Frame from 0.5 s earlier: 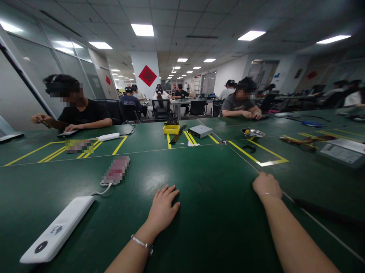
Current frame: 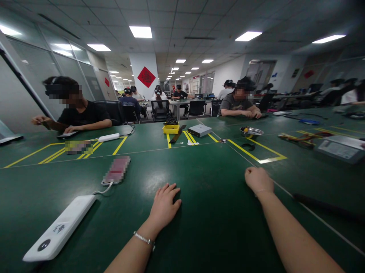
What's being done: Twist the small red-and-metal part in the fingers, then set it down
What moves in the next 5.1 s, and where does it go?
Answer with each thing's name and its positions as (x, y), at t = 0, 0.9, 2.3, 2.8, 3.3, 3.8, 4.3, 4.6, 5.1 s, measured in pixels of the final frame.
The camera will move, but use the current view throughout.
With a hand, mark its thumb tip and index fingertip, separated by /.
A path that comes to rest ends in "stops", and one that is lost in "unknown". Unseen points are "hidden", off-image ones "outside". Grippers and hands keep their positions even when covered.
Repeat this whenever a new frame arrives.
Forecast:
small red plastic piece: hidden hidden (182, 188) (179, 187) (179, 188) (228, 164) (248, 172) (259, 177) (259, 177)
small shiny metal piece: hidden (175, 189) (178, 191) (177, 190) (177, 191) (228, 166) (248, 173) (261, 178) (261, 178)
left hand: (179, 200)/(181, 190) (178, 191)/(180, 186) (179, 195)/(181, 188) (180, 192)/(181, 188) (180, 193)/(180, 190) (176, 192)/(175, 183) (174, 193)/(176, 188) (175, 194)/(177, 185) (181, 199)/(180, 187)
right hand: (246, 171)/(244, 173) (244, 170)/(247, 166) (184, 191)/(183, 186) (183, 192)/(181, 184) (182, 193)/(181, 187) (230, 165)/(229, 162) (262, 174)/(259, 173) (228, 166)/(228, 162) (198, 186)/(195, 175)

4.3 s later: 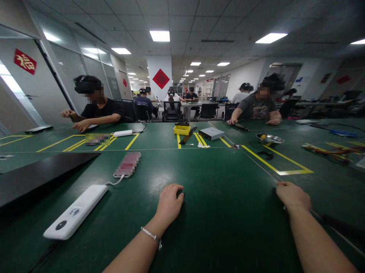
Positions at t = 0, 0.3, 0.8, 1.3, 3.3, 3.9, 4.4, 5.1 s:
small red plastic piece: (265, 182) (279, 190) (279, 190) hidden hidden hidden hidden (198, 191)
small shiny metal piece: (266, 184) (281, 191) (281, 191) hidden (184, 188) (181, 195) (188, 192) (188, 195)
left hand: (182, 194)/(184, 189) (183, 195)/(185, 186) (188, 202)/(188, 189) (187, 201)/(188, 190) (185, 189)/(186, 197) (187, 197)/(187, 195) (187, 192)/(187, 197) (188, 198)/(188, 195)
right hand: (281, 187)/(277, 186) (241, 174)/(242, 168) (207, 190)/(204, 179) (268, 184)/(271, 184) (264, 188)/(262, 189) (202, 191)/(202, 189) (201, 187)/(203, 190) (197, 190)/(196, 189)

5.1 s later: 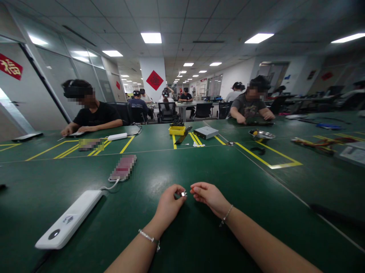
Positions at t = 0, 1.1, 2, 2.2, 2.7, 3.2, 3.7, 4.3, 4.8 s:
small red plastic piece: (192, 190) (184, 190) hidden hidden (266, 181) stops
small shiny metal piece: (184, 194) (183, 193) hidden hidden (269, 182) (269, 182) hidden hidden hidden
left hand: (184, 197)/(185, 194) (182, 194)/(182, 195) (178, 192)/(178, 188) (178, 192)/(178, 189) (182, 196)/(183, 185) (186, 204)/(188, 190) stops
right hand: (193, 188)/(192, 188) (189, 189)/(183, 191) (268, 178)/(267, 180) (270, 178)/(271, 182) (213, 178)/(209, 173) (213, 180)/(210, 173) (267, 178)/(271, 178) (267, 179)/(267, 180) (221, 177)/(219, 177)

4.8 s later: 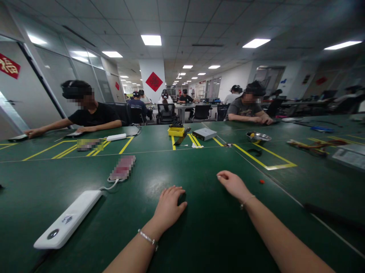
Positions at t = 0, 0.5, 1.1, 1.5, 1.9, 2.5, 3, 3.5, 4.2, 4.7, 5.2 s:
small red plastic piece: (261, 181) (261, 181) (235, 184) (215, 186) (191, 188) (190, 191) (188, 191) (185, 189) (233, 175) (246, 179) (262, 183)
small shiny metal piece: hidden hidden (183, 191) (184, 191) (186, 191) (186, 193) (186, 192) (183, 191) (232, 177) (246, 180) (265, 184)
left hand: (185, 204)/(186, 192) (184, 194)/(184, 189) (183, 194)/(183, 189) (184, 194)/(185, 192) (184, 192)/(188, 191) (185, 197)/(186, 193) (184, 196)/(184, 194) (182, 194)/(182, 192) (178, 192)/(176, 185) (177, 192)/(177, 188) (182, 199)/(183, 188)
right hand: (219, 178)/(217, 178) (207, 183)/(208, 180) (263, 184)/(261, 185) (215, 182)/(213, 180) (193, 188)/(192, 190) (191, 187)/(192, 190) (190, 187)/(190, 189) (190, 188)/(183, 190) (233, 174)/(231, 174) unknown

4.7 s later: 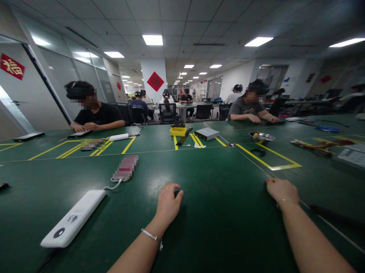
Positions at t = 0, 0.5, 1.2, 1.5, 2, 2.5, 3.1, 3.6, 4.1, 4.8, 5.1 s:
small red plastic piece: (250, 179) (266, 183) (266, 183) (266, 183) (266, 183) (266, 183) hidden hidden hidden (192, 193) (189, 192)
small shiny metal piece: (251, 181) (269, 184) hidden hidden hidden hidden (185, 192) (181, 196) (184, 196) stops
left hand: (180, 192)/(180, 188) (185, 199)/(186, 188) (187, 202)/(188, 190) (187, 202)/(188, 190) (187, 202)/(188, 191) (188, 198)/(188, 194) (186, 193)/(187, 190) (188, 199)/(189, 196) (188, 194)/(189, 196) (188, 199)/(188, 195) (187, 196)/(186, 196)

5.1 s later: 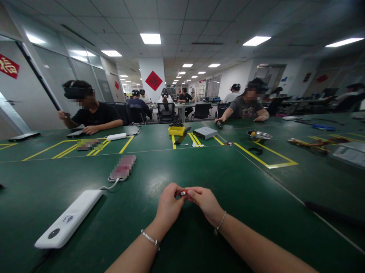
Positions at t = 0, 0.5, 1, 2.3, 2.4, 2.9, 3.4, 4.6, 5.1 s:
small red plastic piece: (186, 191) (186, 193) (260, 174) hidden hidden hidden (261, 178) hidden (198, 183)
small shiny metal piece: (183, 193) (185, 195) (259, 174) hidden hidden hidden (209, 177) hidden (185, 190)
left hand: (184, 195)/(183, 195) (185, 197)/(185, 194) (178, 191)/(179, 188) (184, 197)/(186, 191) (184, 197)/(186, 192) (184, 197)/(187, 193) (187, 200)/(186, 190) (183, 191)/(185, 192) (184, 193)/(185, 190)
right hand: (187, 191)/(184, 191) (186, 193)/(186, 191) (260, 173)/(259, 173) (243, 171)/(248, 168) (256, 173)/(265, 173) (265, 178)/(265, 179) (211, 179)/(209, 177) (249, 175)/(249, 177) (196, 189)/(197, 185)

